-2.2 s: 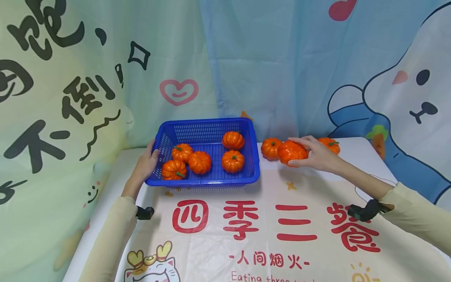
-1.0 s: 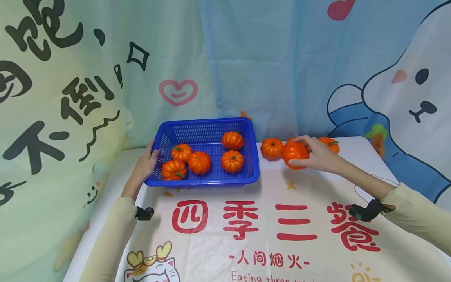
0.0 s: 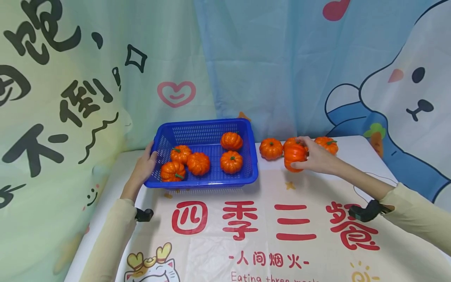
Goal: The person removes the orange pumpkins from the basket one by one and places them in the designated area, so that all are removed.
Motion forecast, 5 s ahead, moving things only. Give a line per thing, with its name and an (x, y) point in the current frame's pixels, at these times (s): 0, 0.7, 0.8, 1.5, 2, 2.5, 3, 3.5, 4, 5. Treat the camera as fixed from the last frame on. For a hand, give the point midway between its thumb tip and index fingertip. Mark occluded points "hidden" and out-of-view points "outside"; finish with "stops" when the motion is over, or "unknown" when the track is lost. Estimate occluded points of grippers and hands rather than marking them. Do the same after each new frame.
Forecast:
small orange pumpkin: (295, 157) (298, 170) (294, 171) (277, 169) stops
small orange pumpkin: (198, 164) (198, 164) (198, 164) (198, 164) (198, 164) (198, 164) (198, 164) (197, 163) (199, 163) (277, 195)
right hand: (297, 153) (301, 165) (297, 167) (284, 168) (286, 154) (275, 158) (224, 156) (197, 161) (198, 161) (274, 192)

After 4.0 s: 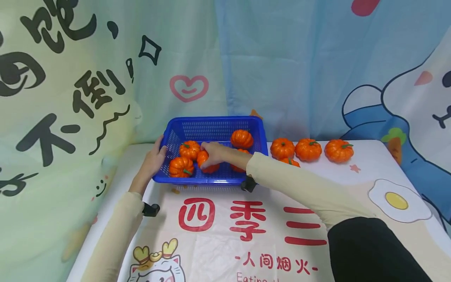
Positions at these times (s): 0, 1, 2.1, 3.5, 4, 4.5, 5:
small orange pumpkin: (208, 161) (290, 199) (312, 200) (325, 166) (339, 168) (337, 174) (322, 173)
right hand: (208, 158) (288, 195) (309, 195) (327, 162) (340, 165) (340, 172) (326, 170)

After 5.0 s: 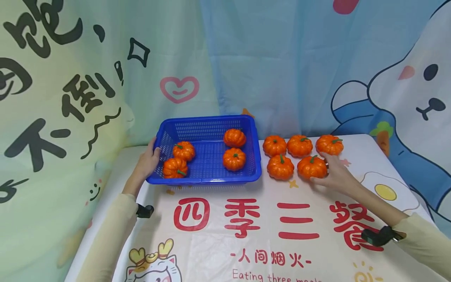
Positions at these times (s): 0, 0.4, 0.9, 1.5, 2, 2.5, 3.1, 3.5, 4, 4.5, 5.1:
small orange pumpkin: (184, 151) (184, 151) (184, 151) (184, 151) (184, 151) (184, 151) (184, 151) (184, 151) (183, 150) (183, 143) (214, 152)
right hand: (317, 166) (311, 167) (310, 167) (317, 162) (297, 175) (283, 188) (250, 169) (199, 146) (188, 146) (189, 140) (221, 149)

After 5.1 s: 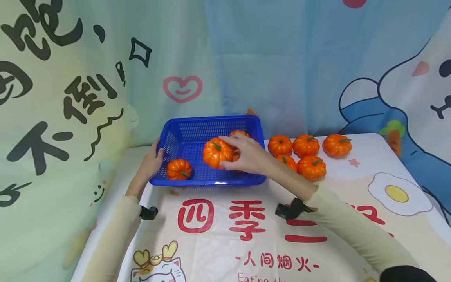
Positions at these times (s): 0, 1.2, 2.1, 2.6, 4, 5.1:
small orange pumpkin: (218, 154) (303, 184) (343, 169) stops
right hand: (226, 150) (314, 178) (350, 164) (350, 163) (302, 186) (269, 177)

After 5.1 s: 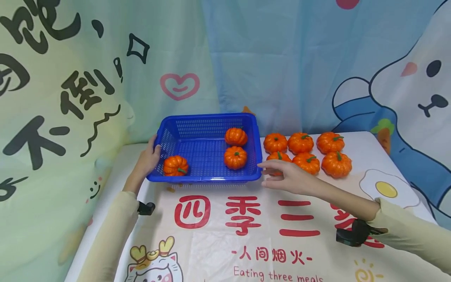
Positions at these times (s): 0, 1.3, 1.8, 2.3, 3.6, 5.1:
small orange pumpkin: (236, 137) (234, 136) (231, 138) (228, 138) (284, 191) (283, 192)
right hand: (265, 173) (238, 137) (233, 135) (234, 134) (291, 187) (287, 190)

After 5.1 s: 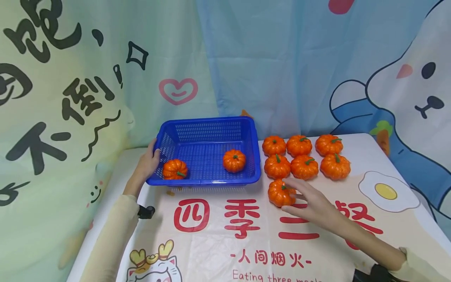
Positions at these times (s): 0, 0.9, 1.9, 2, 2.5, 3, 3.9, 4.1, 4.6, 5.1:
small orange pumpkin: (175, 170) (175, 170) (175, 170) (175, 170) (177, 171) (187, 157) (282, 190) (301, 188) (313, 194) (314, 194)
right hand: (285, 193) (270, 208) (196, 166) (189, 166) (183, 172) (193, 157) (286, 189) (303, 186) (314, 193) (315, 193)

